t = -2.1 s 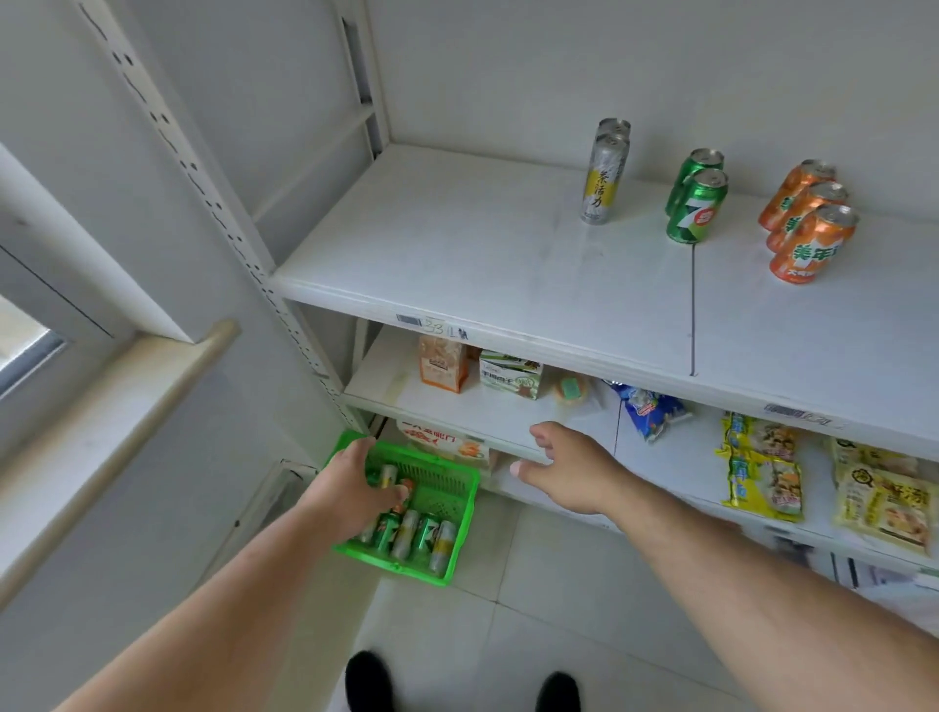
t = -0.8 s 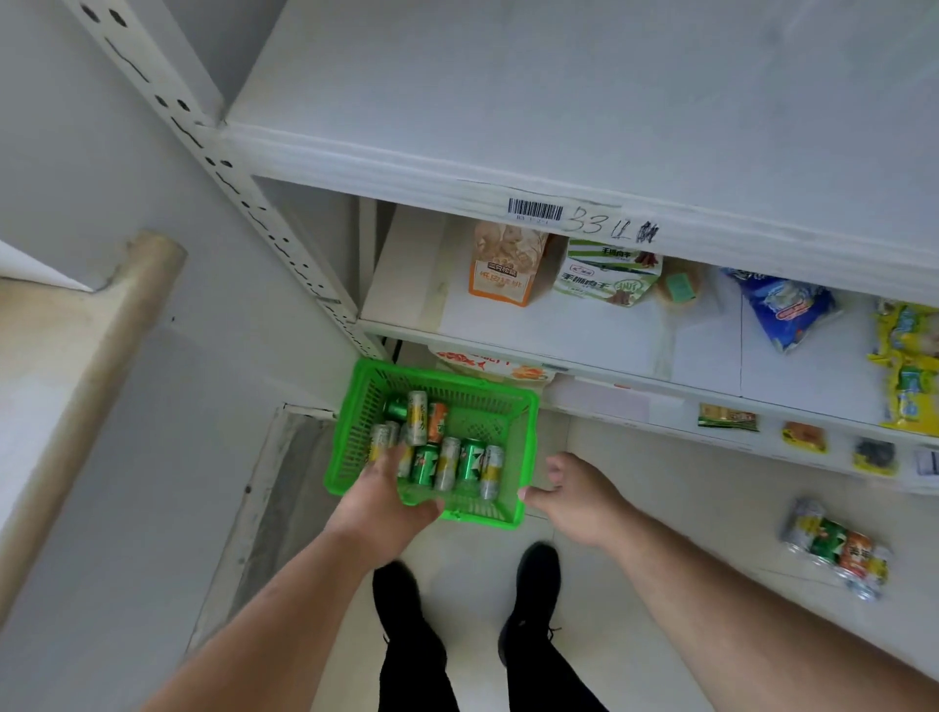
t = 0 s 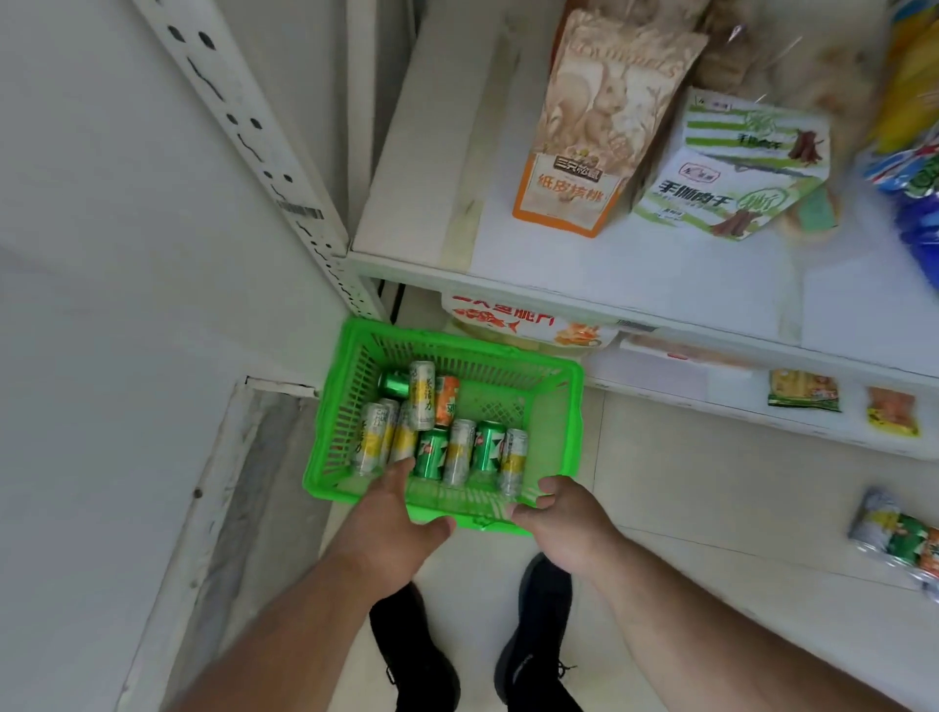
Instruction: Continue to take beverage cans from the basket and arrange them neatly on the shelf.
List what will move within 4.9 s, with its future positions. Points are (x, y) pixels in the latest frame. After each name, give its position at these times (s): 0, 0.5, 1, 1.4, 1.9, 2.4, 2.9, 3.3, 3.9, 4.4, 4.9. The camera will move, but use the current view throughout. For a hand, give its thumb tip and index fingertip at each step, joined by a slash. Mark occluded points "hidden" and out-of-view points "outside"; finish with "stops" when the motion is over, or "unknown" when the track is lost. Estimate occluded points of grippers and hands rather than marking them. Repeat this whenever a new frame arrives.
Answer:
slim silver and yellow can: (423, 395) (423, 395) (423, 395) (423, 395) (417, 388) (462, 399) hidden hidden hidden hidden hidden
left hand: (453, 515)/(408, 448) (448, 497)/(415, 448) (459, 483)/(435, 439) (439, 471)/(432, 441) (417, 450)/(413, 421) (445, 474)/(423, 409) outside/(576, 450) unknown
right hand: (505, 502)/(538, 477) (491, 475)/(517, 463) (476, 470)/(492, 469) (447, 436)/(456, 439) (398, 403)/(416, 410) (438, 425)/(471, 404) (780, 662)/(779, 494) unknown

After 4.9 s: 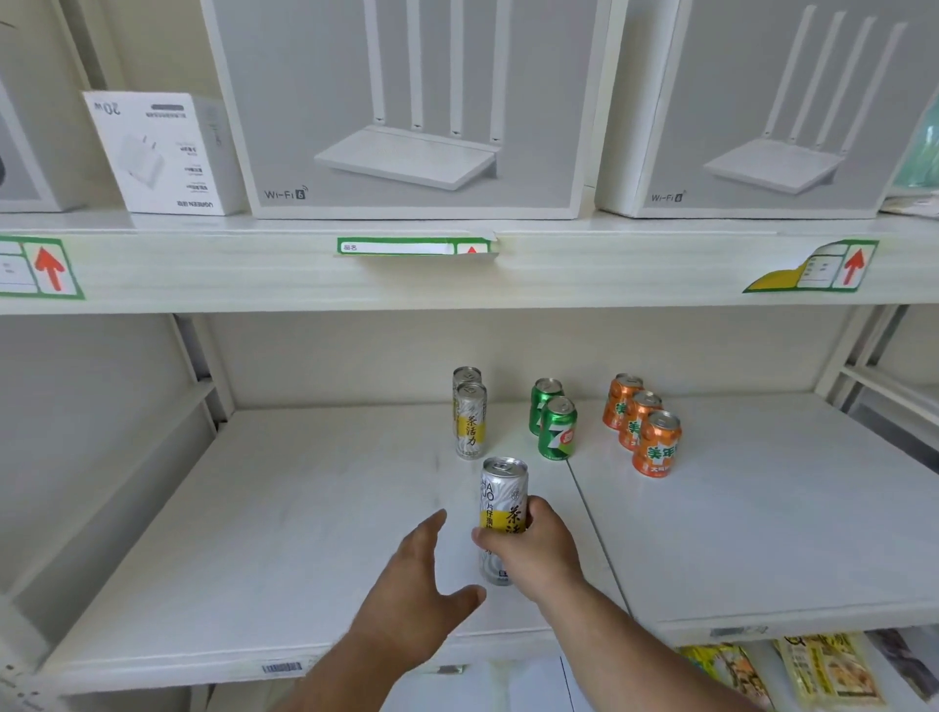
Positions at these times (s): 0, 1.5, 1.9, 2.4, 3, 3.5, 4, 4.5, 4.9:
slim silver and yellow can: (502, 518) (476, 442) stops
left hand: (479, 580)/(435, 499) (480, 493)/(445, 445) (478, 496)/(442, 447) (427, 552)/(385, 488) outside/(259, 665) outside outside outside outside
right hand: (473, 530)/(499, 513) (458, 455)/(479, 439) (463, 460)/(491, 438) (447, 533)/(478, 481) outside/(391, 654) outside outside outside outside

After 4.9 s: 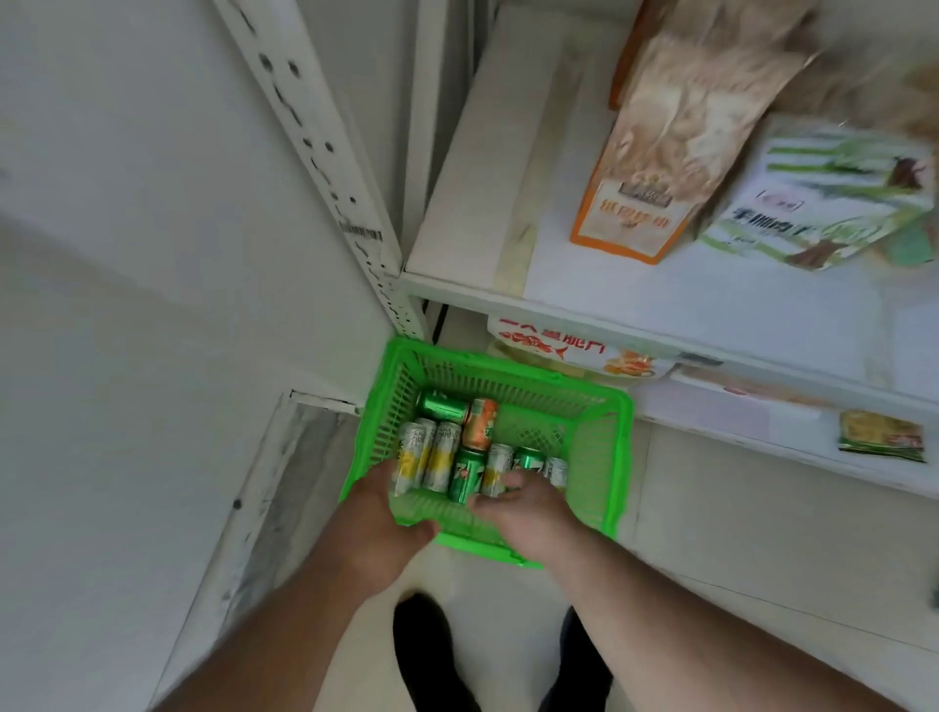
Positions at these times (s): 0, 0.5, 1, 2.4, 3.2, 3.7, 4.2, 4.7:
left hand: (442, 526)/(399, 460) (424, 497)/(411, 458) (425, 495)/(401, 451) unknown
right hand: (464, 497)/(502, 475) (405, 467)/(420, 470) (407, 462)/(421, 464) unknown

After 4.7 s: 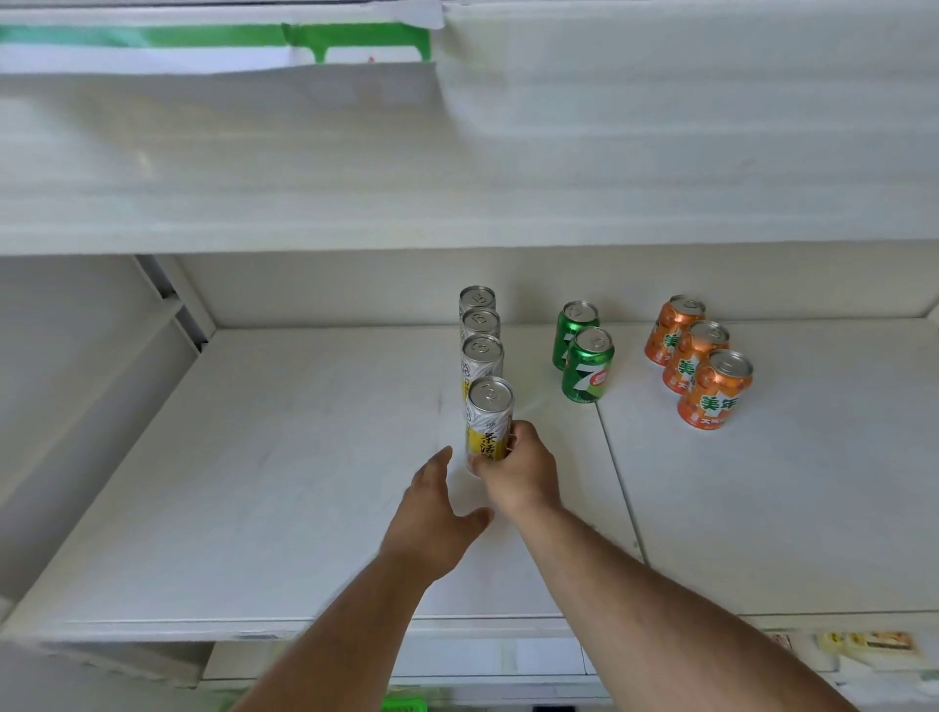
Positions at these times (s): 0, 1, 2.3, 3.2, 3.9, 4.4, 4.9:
left hand: (488, 506)/(440, 443) (467, 539)/(413, 459) outside outside outside outside outside
right hand: (470, 453)/(496, 434) (480, 487)/(513, 454) outside outside outside outside outside

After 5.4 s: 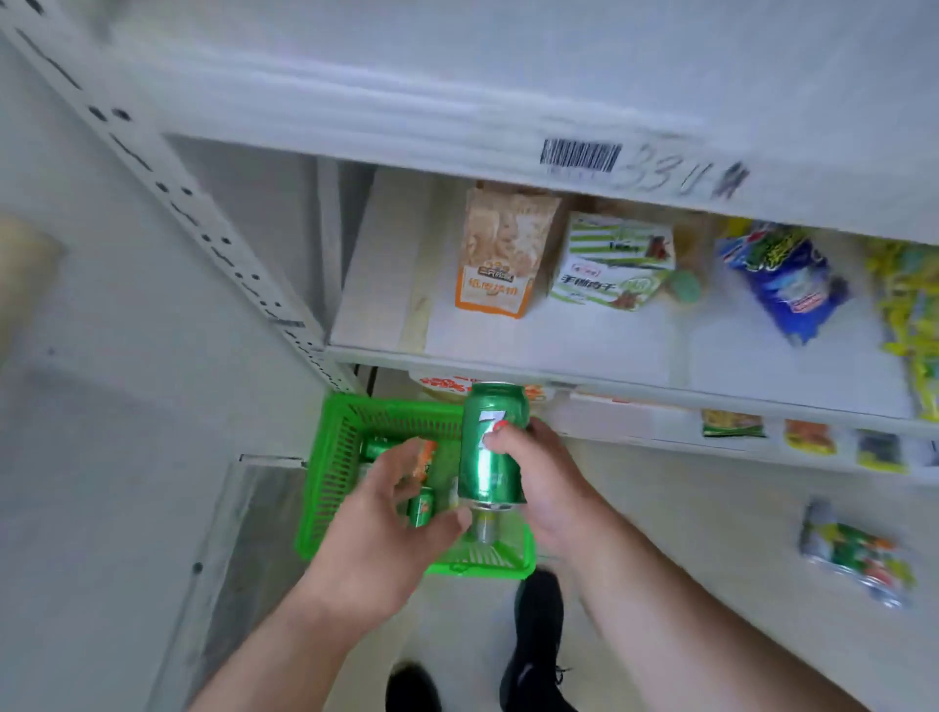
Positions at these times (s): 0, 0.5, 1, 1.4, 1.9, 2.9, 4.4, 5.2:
green 7UP can: (494, 445) outside hidden hidden outside outside outside outside

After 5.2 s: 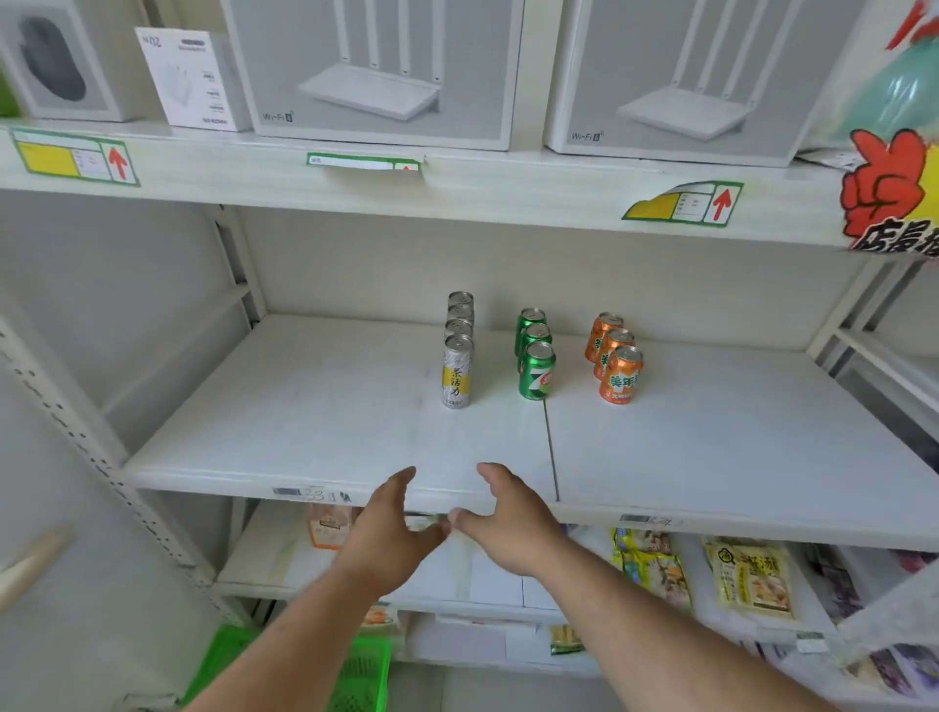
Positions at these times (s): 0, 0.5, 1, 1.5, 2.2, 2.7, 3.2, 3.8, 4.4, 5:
slim silver and yellow can: hidden outside outside outside outside outside (313, 711) (292, 617) (415, 511) (488, 460)
left hand: (448, 520)/(410, 463) outside/(212, 705) outside outside outside outside outside/(277, 694) (227, 707)/(241, 608) (352, 597)/(340, 494) (468, 513)/(432, 445)
right hand: (453, 505)/(481, 459) outside/(413, 648) outside/(305, 696) outside outside outside outside/(302, 711) (244, 632)/(279, 606) (365, 525)/(398, 500) (469, 465)/(491, 442)

